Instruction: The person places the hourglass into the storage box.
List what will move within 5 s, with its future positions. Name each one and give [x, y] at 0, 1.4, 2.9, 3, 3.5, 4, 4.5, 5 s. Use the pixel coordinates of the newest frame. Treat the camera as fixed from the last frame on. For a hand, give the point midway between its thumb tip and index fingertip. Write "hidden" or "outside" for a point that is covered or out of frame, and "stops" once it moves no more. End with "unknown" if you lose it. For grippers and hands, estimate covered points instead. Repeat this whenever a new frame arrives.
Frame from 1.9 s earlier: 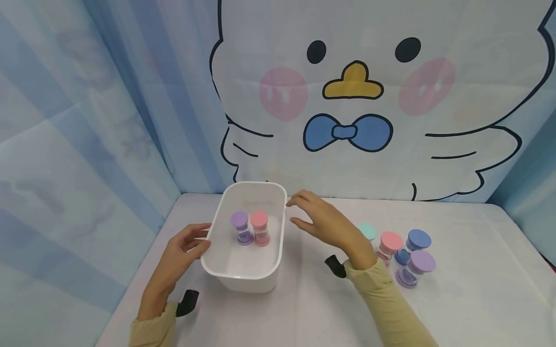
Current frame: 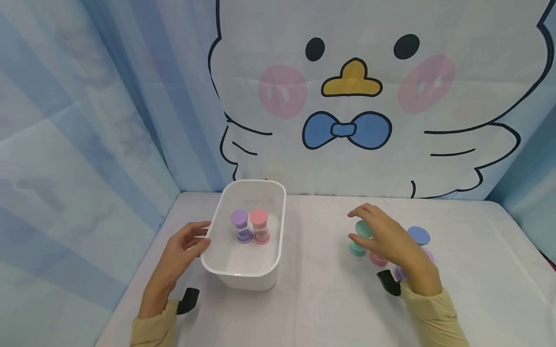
mint green hourglass: [361, 239] [361, 238] [330, 228] [328, 227] [314, 225] [303, 218] [294, 212] [285, 211]
right hand: [350, 226] [357, 230] [330, 218] [327, 217] [316, 214] [305, 206] [295, 203] [285, 204]

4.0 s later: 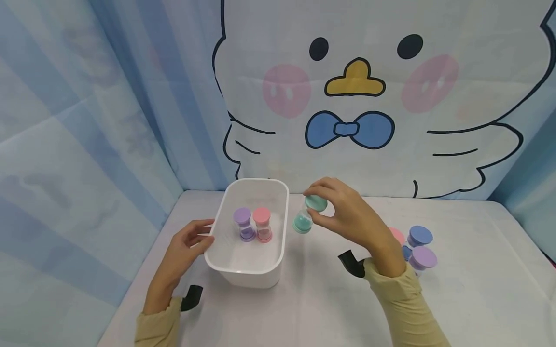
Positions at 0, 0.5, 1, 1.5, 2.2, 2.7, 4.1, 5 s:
mint green hourglass: [309, 214] [300, 208] [291, 208] [284, 210] [275, 213] [277, 219] [273, 234] [270, 241]
right hand: [308, 205] [299, 201] [289, 202] [281, 202] [271, 207] [271, 212] [265, 226] [262, 236]

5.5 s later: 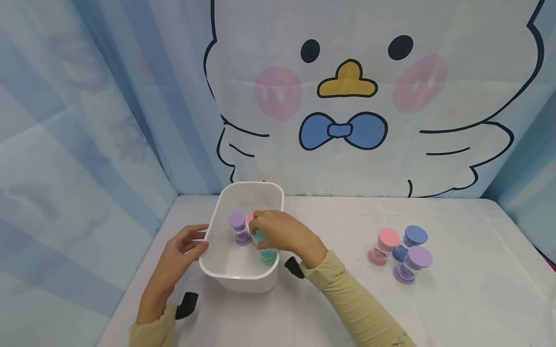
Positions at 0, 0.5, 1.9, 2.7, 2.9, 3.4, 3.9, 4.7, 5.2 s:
right hand: [258, 243] [258, 243] [283, 229] [317, 228] [323, 229] [341, 231] [355, 237] [374, 240] [380, 240]

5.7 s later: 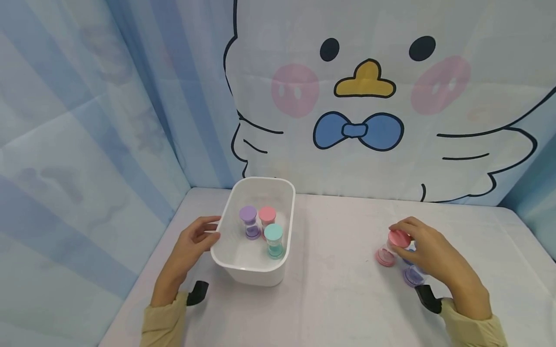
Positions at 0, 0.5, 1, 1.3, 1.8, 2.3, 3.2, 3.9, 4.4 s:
pink hourglass: [393, 248] [389, 244] [379, 237] [373, 234] [358, 232] [341, 229] [316, 219] [302, 213] [295, 212]
right hand: [390, 239] [386, 234] [378, 229] [373, 226] [361, 222] [347, 220] [323, 215] [309, 210] [300, 209]

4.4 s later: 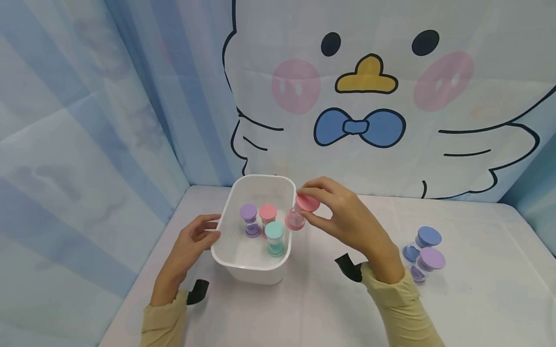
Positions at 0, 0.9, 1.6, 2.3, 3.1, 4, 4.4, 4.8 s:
pink hourglass: [301, 212] [279, 218] [269, 224] [263, 228] [258, 234] [259, 237] [257, 238] [258, 243]
right hand: [301, 207] [280, 213] [270, 219] [262, 222] [256, 227] [254, 232] [252, 235] [251, 238]

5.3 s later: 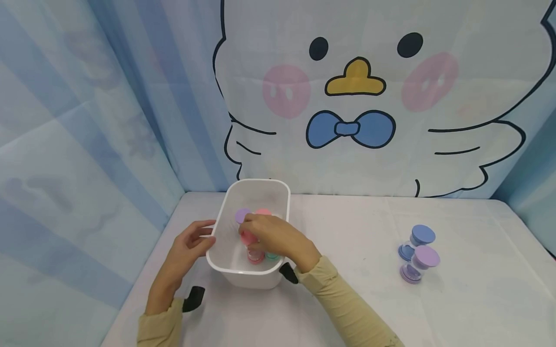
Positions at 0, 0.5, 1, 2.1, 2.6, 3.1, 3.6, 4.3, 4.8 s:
right hand: [248, 243] [244, 239] [250, 236] [294, 225] [318, 218] [340, 220] [359, 219] [387, 221] [400, 225]

